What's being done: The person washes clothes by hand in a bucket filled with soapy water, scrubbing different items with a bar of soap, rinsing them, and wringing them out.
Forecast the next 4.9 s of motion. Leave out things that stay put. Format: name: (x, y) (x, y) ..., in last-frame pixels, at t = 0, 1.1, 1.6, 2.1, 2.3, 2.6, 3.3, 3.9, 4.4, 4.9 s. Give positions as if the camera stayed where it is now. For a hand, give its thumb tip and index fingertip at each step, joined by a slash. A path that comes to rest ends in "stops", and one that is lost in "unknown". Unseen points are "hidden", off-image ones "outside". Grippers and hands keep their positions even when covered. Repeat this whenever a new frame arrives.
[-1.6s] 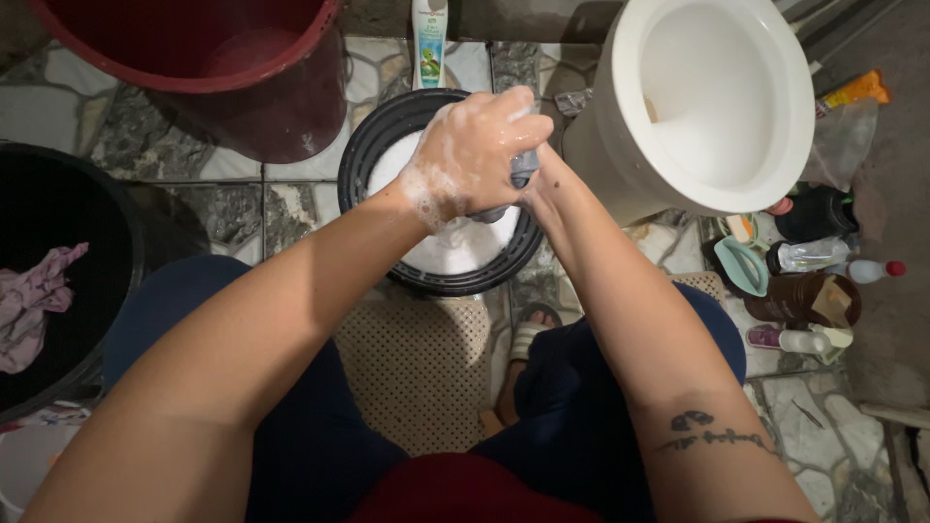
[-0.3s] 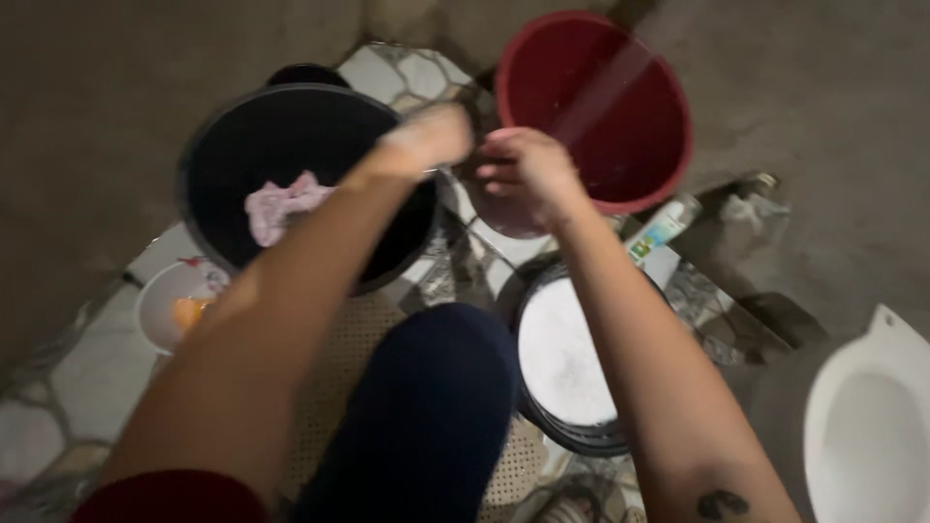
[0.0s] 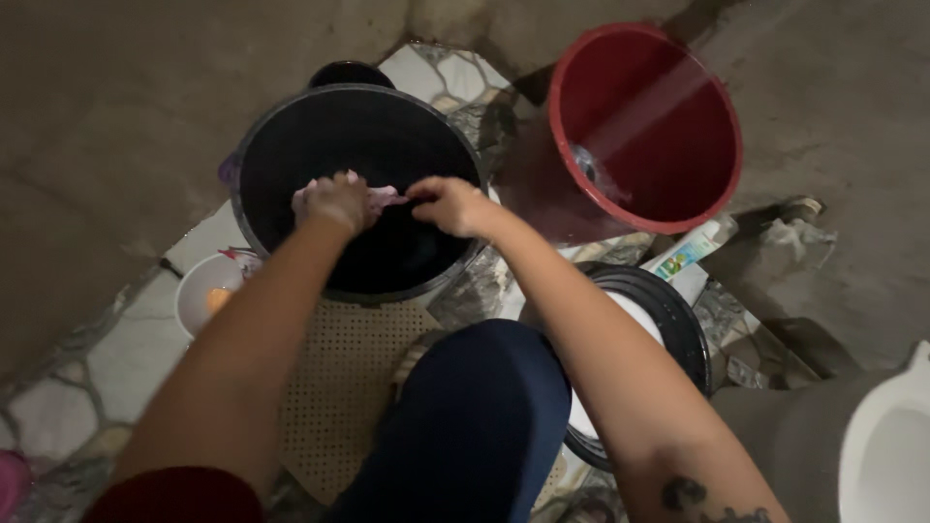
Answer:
pink garment: (346, 198) (780, 293) (654, 357) (581, 350) (571, 352) (562, 354) (679, 380) (662, 412) (722, 408) (729, 420)
orange soap bar: hidden hidden hidden hidden hidden hidden (787, 460) (760, 436) (795, 503) (784, 512)
left hand: (377, 216)/(365, 186) (894, 195)/(829, 191) (672, 297)/(661, 308) (555, 390)/(564, 379) (554, 398)/(534, 391) (532, 406)/(519, 398) (779, 363)/(767, 380) (734, 390)/(743, 387) (781, 374)/(787, 359) (811, 435)/(805, 422)
right hand: (416, 212)/(411, 197) (877, 337)/(863, 330) (735, 378)/(722, 369) (569, 414)/(596, 391) (573, 422)/(579, 403) (569, 424)/(573, 413) (845, 440)/(797, 434) (738, 419)/(740, 415) (831, 434)/(806, 431) (828, 437)/(784, 420)

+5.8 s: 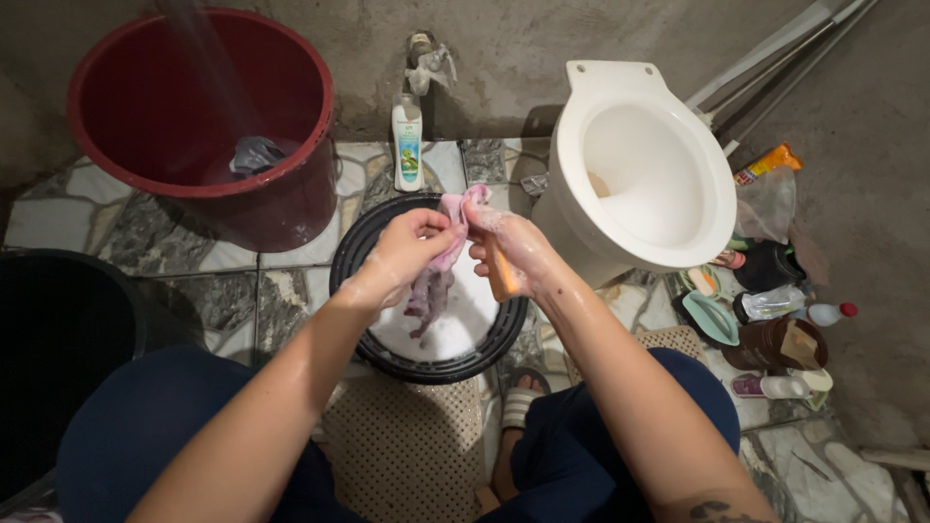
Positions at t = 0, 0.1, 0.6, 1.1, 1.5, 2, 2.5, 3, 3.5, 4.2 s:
pink garment: (439, 261) (439, 261) (436, 258) (461, 241) (440, 273) (449, 239) (439, 202) (461, 282) (425, 276) (440, 267)
orange soap bar: (500, 269) (500, 269) (498, 269) (500, 278) (502, 279) (534, 248) (571, 219) (491, 260) (512, 266) (516, 256)
left hand: (455, 228)/(456, 229) (460, 229)/(455, 232) (450, 228)/(446, 224) (461, 231)/(452, 223) (450, 229)/(451, 230) (403, 200)/(415, 200) (367, 170)/(343, 143) (433, 222)/(441, 219) (450, 252)/(454, 241) (458, 224)/(445, 216)
right hand: (470, 203)/(458, 218) (467, 203)/(456, 219) (468, 204)/(453, 214) (461, 205)/(434, 208) (460, 218)/(457, 228) (510, 198)/(514, 207) (561, 162)/(561, 174) (454, 215)/(453, 222) (475, 223)/(470, 227) (484, 211)/(471, 223)

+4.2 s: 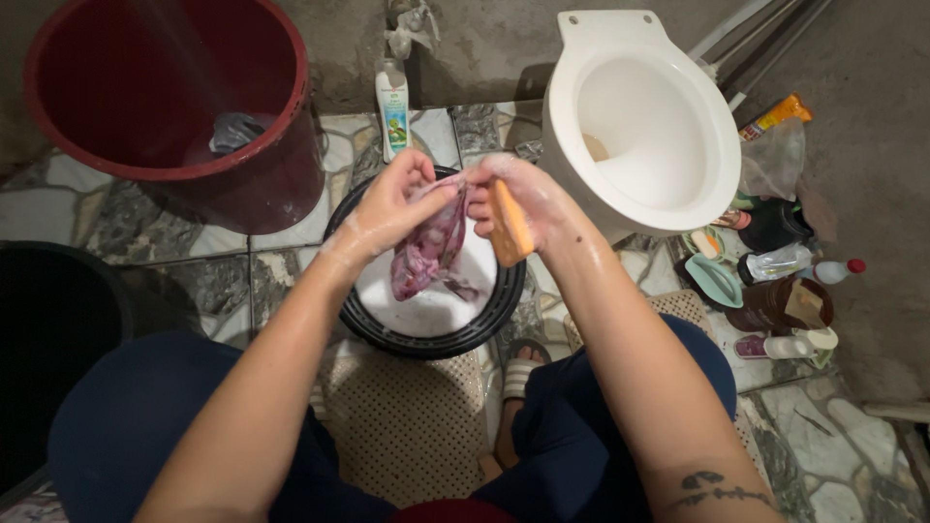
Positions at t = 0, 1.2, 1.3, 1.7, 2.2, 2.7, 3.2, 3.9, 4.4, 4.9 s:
pink garment: (430, 237) (416, 216) (412, 240) (411, 231) (425, 229) (388, 199) (409, 209) (388, 219) stops
orange soap bar: (509, 222) (421, 186) (434, 199) (427, 193) (420, 187) (413, 181) hidden hidden hidden hidden
left hand: (447, 191)/(432, 183) (431, 173)/(448, 176) (437, 189)/(452, 194) (426, 186)/(447, 194) (428, 190)/(455, 199) (406, 130)/(392, 159) (457, 189)/(473, 170) (402, 154)/(419, 184) (386, 168)/(421, 188) (394, 179)/(423, 194)
right hand: (472, 175)/(459, 189) (409, 213)/(412, 187) (426, 199)/(418, 183) (427, 192)/(422, 178) (451, 186)/(440, 174) (429, 178)/(404, 197) (408, 179)/(406, 166) (425, 166)/(417, 150) (398, 202)/(387, 183) (411, 196)/(397, 181)

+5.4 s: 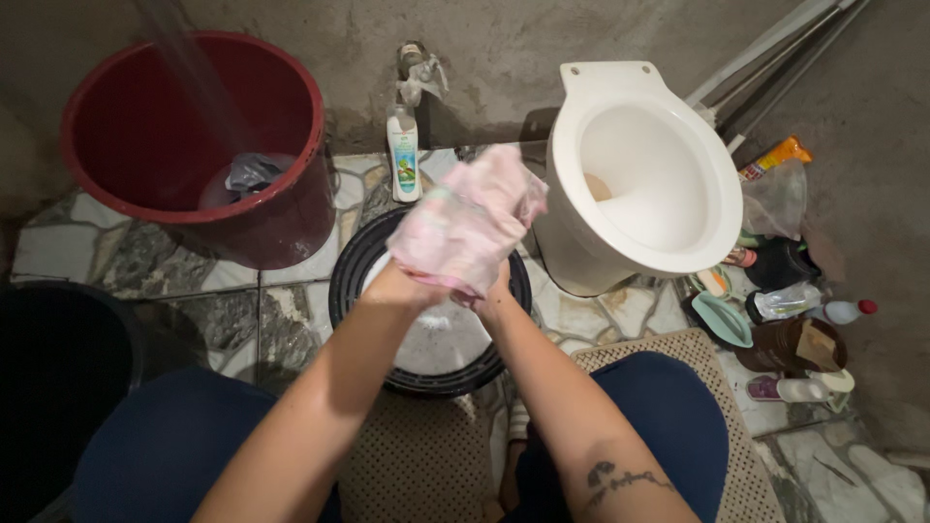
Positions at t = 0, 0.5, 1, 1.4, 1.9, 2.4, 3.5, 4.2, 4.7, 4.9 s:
pink garment: (465, 225) (395, 237) (375, 233) (427, 214) (416, 241) (396, 233) (362, 229) (400, 262) (385, 250) (422, 235)
orange soap bar: hidden hidden (406, 257) (471, 241) hidden hidden (391, 232) hidden hidden hidden
left hand: (458, 178)/(505, 177) (413, 210)/(431, 209) (403, 207)/(420, 203) (410, 172)/(434, 166) (432, 212)/(442, 201) (417, 219)/(431, 215) (373, 194)/(398, 189) (402, 232)/(426, 240) (389, 226)/(414, 242) (414, 227)/(442, 233)
right hand: (459, 211)/(448, 197) (419, 217)/(421, 208) (385, 248)/(403, 222) (482, 197)/(450, 191) (419, 215)/(413, 191) (430, 220)/(422, 203) (396, 230)/(395, 207) (413, 232)/(401, 226) (412, 243)/(402, 231) (432, 230)/(427, 214)

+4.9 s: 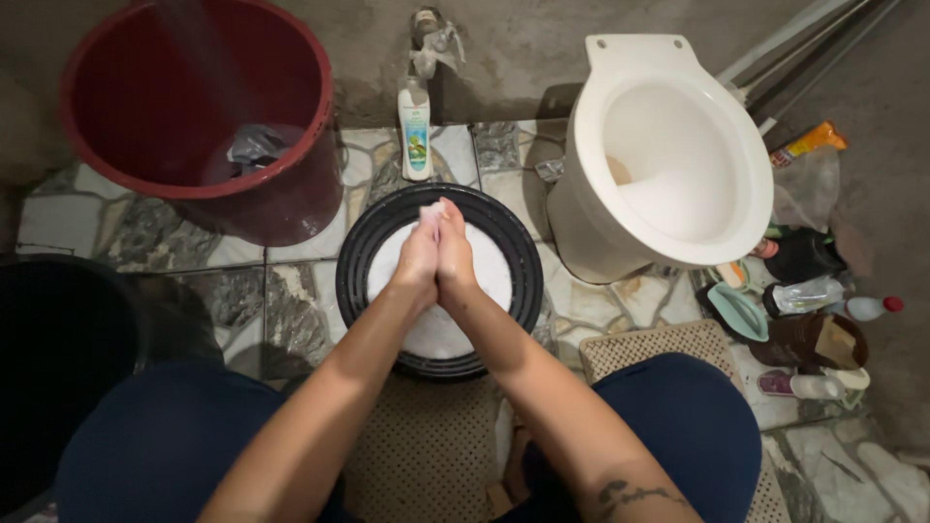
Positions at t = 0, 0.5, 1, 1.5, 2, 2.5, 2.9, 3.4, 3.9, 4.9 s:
pink garment: (432, 221) (433, 237) (439, 247) (446, 238) (437, 272) (466, 246) (453, 283) (452, 250) (442, 232) (468, 248)
orange soap bar: hidden (465, 252) (467, 314) hidden hidden hidden hidden hidden hidden hidden
left hand: (423, 212)/(452, 218) (405, 209)/(441, 202) (427, 192)/(444, 205) (433, 206)/(456, 213) (473, 205)/(477, 218) (431, 261)/(423, 271) (463, 222)/(466, 230) (467, 215)/(486, 192) (371, 138)/(417, 142) (455, 225)/(477, 230)
right hand: (442, 216)/(437, 199) (464, 238)/(460, 224) (435, 265)/(441, 238) (436, 191)/(434, 190) (469, 233)/(448, 184) (590, 160)/(549, 151) (418, 239)/(420, 239) (490, 187)/(488, 198) (514, 181)/(496, 167) (462, 207)/(453, 194)

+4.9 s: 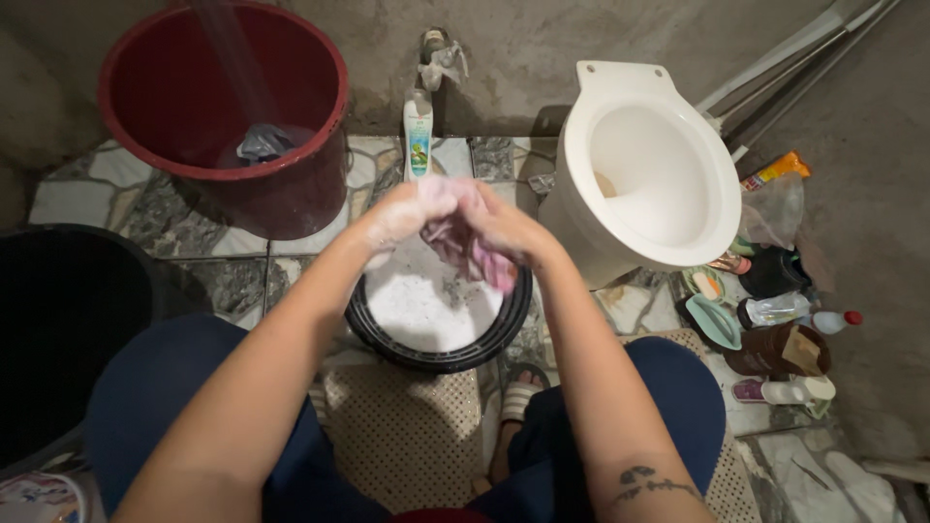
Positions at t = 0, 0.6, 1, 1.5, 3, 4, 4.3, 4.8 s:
pink garment: (465, 232) (474, 259) (436, 252) (470, 233) (447, 197) (430, 258) (483, 211) (441, 229)
left hand: (455, 205)/(474, 210) (449, 221)/(471, 223) (466, 221)/(463, 233) (420, 241)/(402, 248) (416, 159)/(432, 147) (445, 228)/(439, 215) (432, 229)/(427, 233) (446, 213)/(458, 231)
right hand: (461, 199)/(453, 190) (444, 199)/(443, 198) (460, 227)/(451, 201) (529, 171)/(510, 164) (485, 183)/(470, 159) (462, 214)/(457, 217) (574, 152)/(553, 136) (425, 218)/(426, 219)

